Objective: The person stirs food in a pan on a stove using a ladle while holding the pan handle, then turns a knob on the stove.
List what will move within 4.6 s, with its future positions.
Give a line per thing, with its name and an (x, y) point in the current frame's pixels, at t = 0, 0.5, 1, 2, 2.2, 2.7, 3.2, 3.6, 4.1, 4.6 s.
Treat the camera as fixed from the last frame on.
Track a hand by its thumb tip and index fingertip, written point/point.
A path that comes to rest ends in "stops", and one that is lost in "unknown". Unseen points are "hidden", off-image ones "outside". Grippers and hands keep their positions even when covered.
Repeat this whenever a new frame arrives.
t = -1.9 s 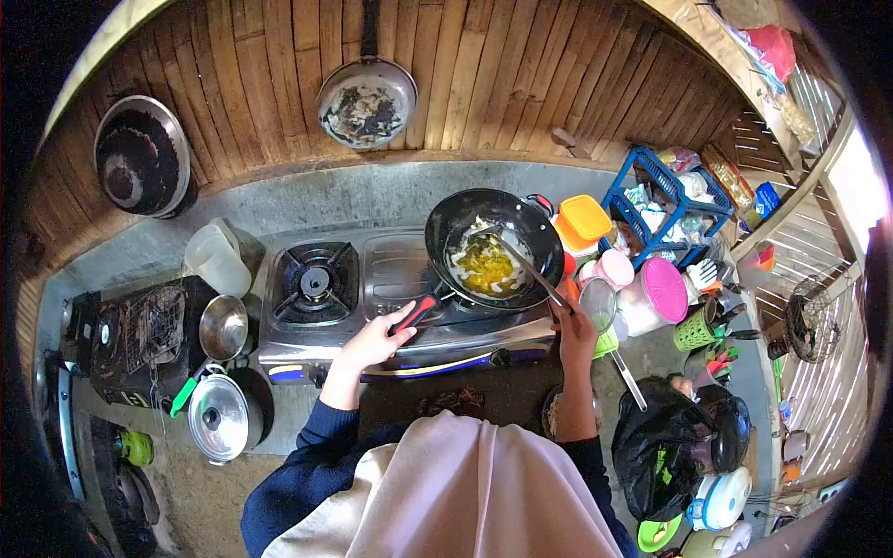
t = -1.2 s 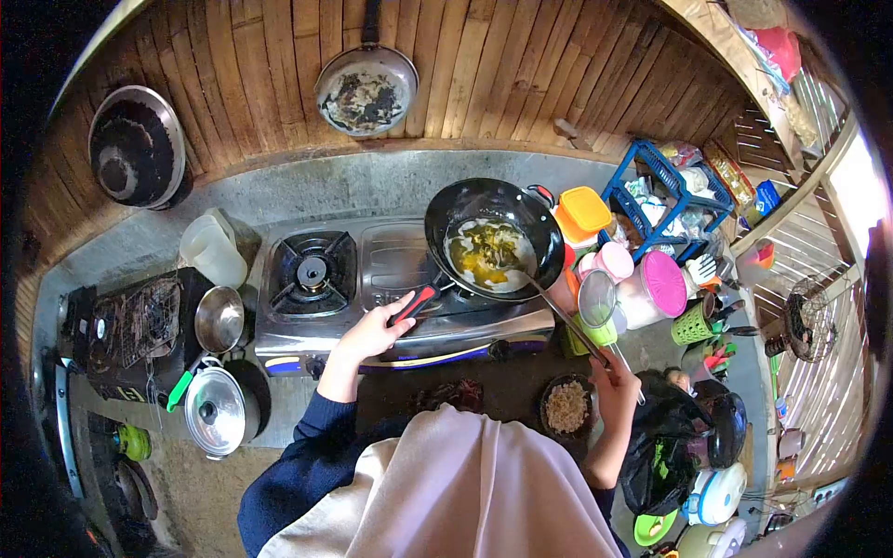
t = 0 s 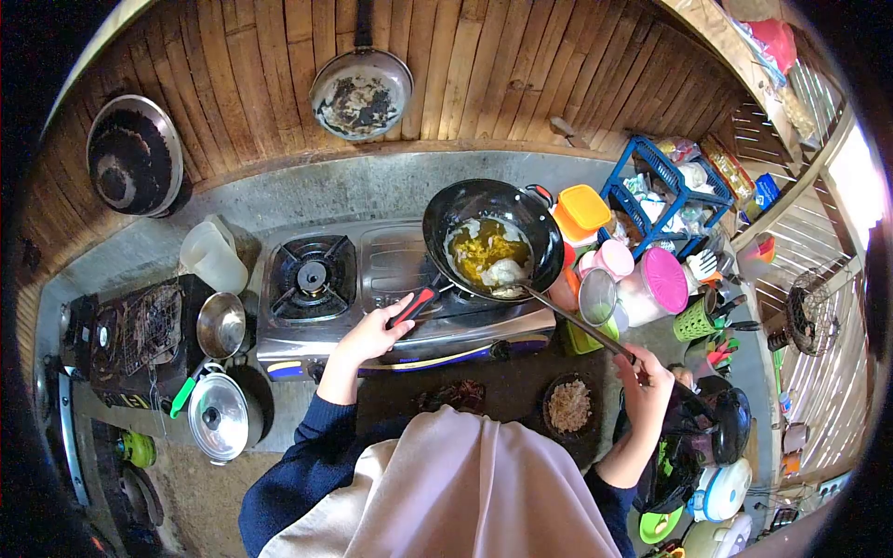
long-handled metal ladle: (562, 314) (541, 296) (516, 276) (570, 314) (571, 316) (537, 292) (524, 272) (538, 288) (558, 312) (541, 299)
left hand: (414, 326)/(415, 294) (414, 325)/(416, 294) (414, 327)/(415, 293) (414, 328)/(416, 297) (417, 329)/(414, 299) (397, 310)/(404, 314) (390, 308)/(403, 326) (399, 328)/(402, 328) (454, 324)/(445, 330) (459, 326)/(449, 329)
right hand: (623, 359)/(628, 346) (586, 345)/(595, 333) (548, 324)/(551, 307) (616, 356)/(617, 350) (616, 356)/(619, 351) (558, 348)/(563, 334) (535, 332)/(539, 314) (560, 338)/(562, 327) (607, 345)/(606, 344) (580, 338)/(580, 336)

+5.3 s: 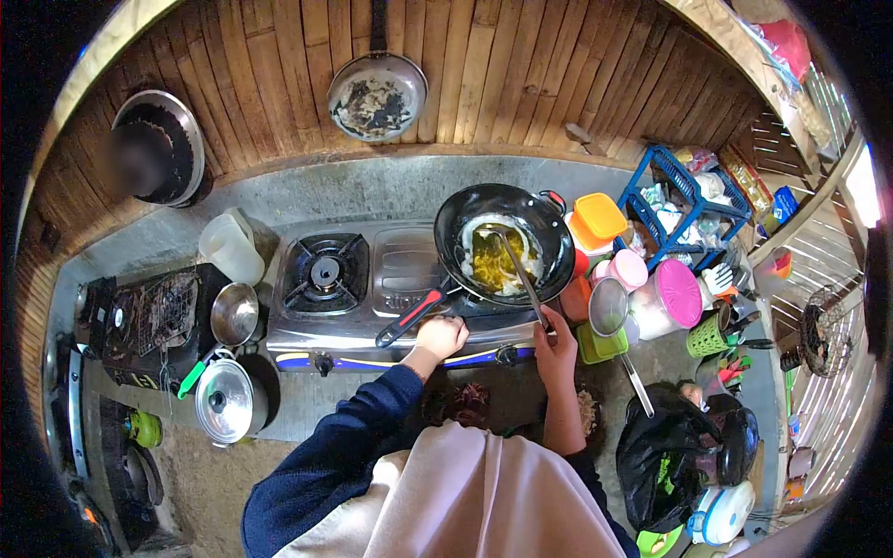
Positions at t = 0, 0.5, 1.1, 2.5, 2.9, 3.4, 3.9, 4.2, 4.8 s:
long-handled metal ladle: (523, 278) (528, 268) (570, 310) (545, 281) (566, 309) (566, 312) (536, 273) (541, 260) (564, 293)
right hand: (535, 326)/(541, 310) (537, 301)/(544, 287) (607, 339)/(608, 332) (569, 324)/(571, 307) (607, 347)/(606, 333) (609, 344)/(605, 333) (577, 306)/(574, 293) (572, 288)/(571, 275) (600, 329)/(598, 315)

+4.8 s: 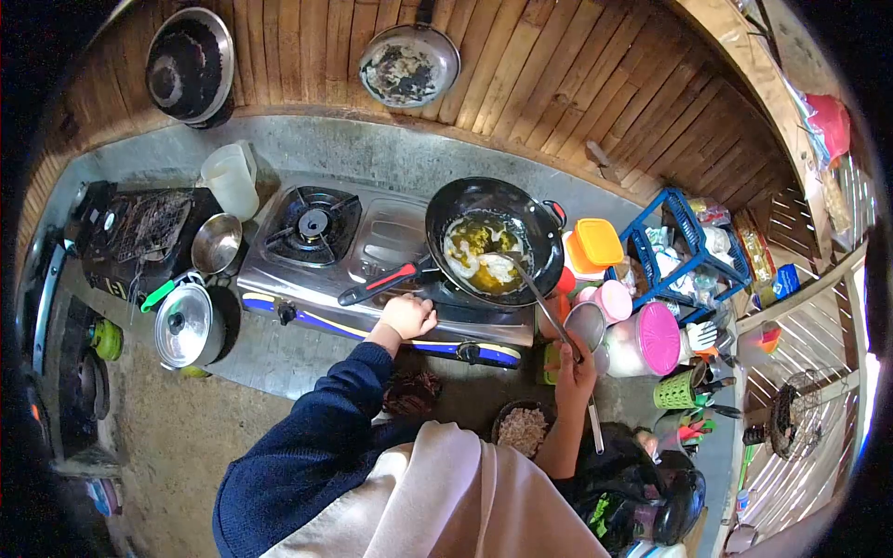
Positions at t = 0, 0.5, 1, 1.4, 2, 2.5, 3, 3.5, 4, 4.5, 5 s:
long-handled metal ladle: (540, 300) (551, 335) (555, 337) (538, 316) (525, 270) (539, 292) (559, 332) (569, 336) (577, 336) (537, 311) (524, 271)
right hand: (567, 346)/(570, 332) (589, 380)/(589, 369) (599, 381)/(598, 370) (573, 362)/(574, 348) (543, 310)/(548, 297) (565, 337)/(567, 325) (599, 382)/(599, 369) (617, 387)/(614, 374) (625, 389)/(624, 375) (574, 361)/(576, 347) (548, 316)/(553, 303)

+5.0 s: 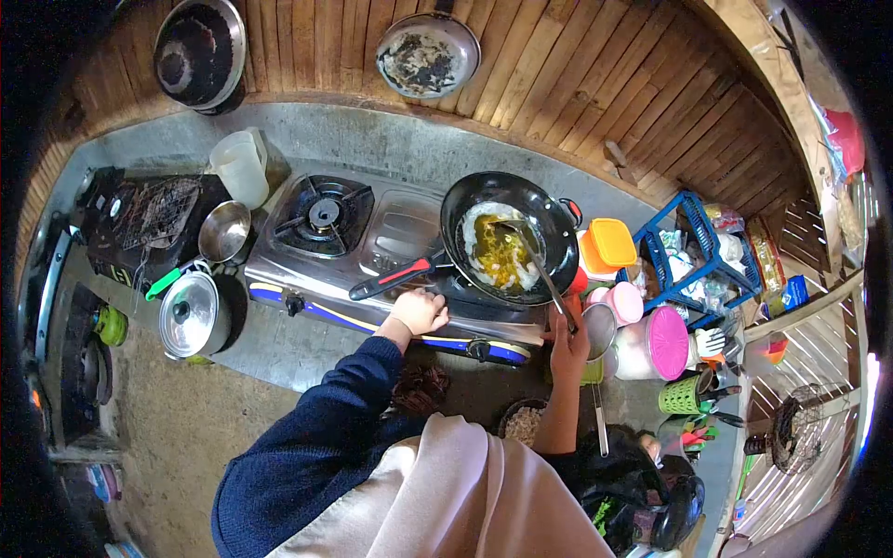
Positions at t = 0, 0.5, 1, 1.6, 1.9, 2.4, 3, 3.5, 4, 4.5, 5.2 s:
long-handled metal ladle: (540, 271) (562, 310) (567, 345) (545, 294) (541, 274) (553, 278) (565, 293) (571, 330) (575, 341) (557, 328) (541, 270)
right hand: (563, 318)/(568, 304) (585, 358)/(590, 344) (604, 397)/(606, 382) (570, 348)/(575, 333) (556, 321)/(561, 307) (570, 324)/(575, 308) (585, 342)/(589, 328) (608, 377)/(608, 364) (618, 390)/(616, 377) (591, 375)/(592, 362) (554, 316)/(559, 303)

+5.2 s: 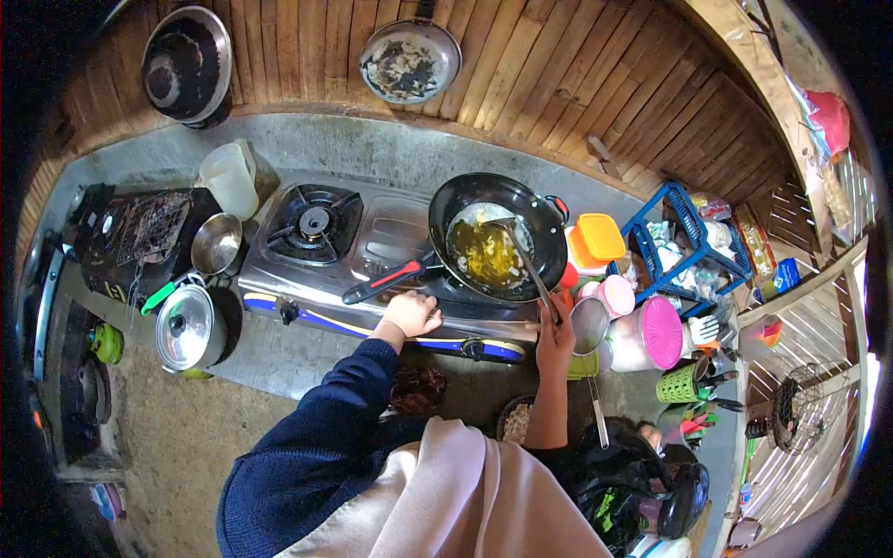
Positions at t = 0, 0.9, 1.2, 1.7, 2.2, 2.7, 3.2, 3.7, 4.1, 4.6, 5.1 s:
long-handled metal ladle: (530, 266) (563, 338) (563, 345) (541, 311) (527, 270) (540, 288) (555, 327) (548, 324) (548, 295) (536, 268) (532, 266)
right hand: (545, 310)/(550, 298) (591, 383)/(593, 369) (598, 392)/(600, 377) (567, 358)/(570, 344) (545, 312)/(549, 298) (555, 330)/(559, 314) (579, 375)/(582, 360) (580, 373)/(582, 358) (574, 342)/(576, 327) (557, 316)/(561, 302) (550, 311)/(554, 296)

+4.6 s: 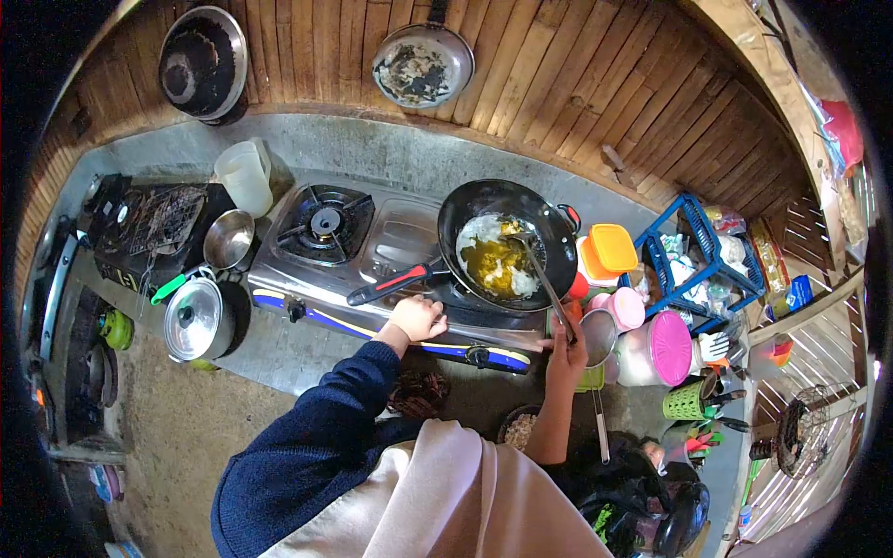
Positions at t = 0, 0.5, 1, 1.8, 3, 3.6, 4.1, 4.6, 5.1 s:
long-handled metal ladle: (543, 278) (538, 275) (565, 317) (555, 310) (561, 341) (559, 341) (537, 297) (538, 282) (558, 326)
right hand: (562, 328)/(567, 313) (555, 321)/(560, 307) (593, 365)/(595, 353) (581, 358)/(583, 345) (591, 391)/(593, 377) (594, 393)/(596, 381) (557, 344)/(562, 330) (553, 326)/(559, 312) (581, 373)/(587, 359)

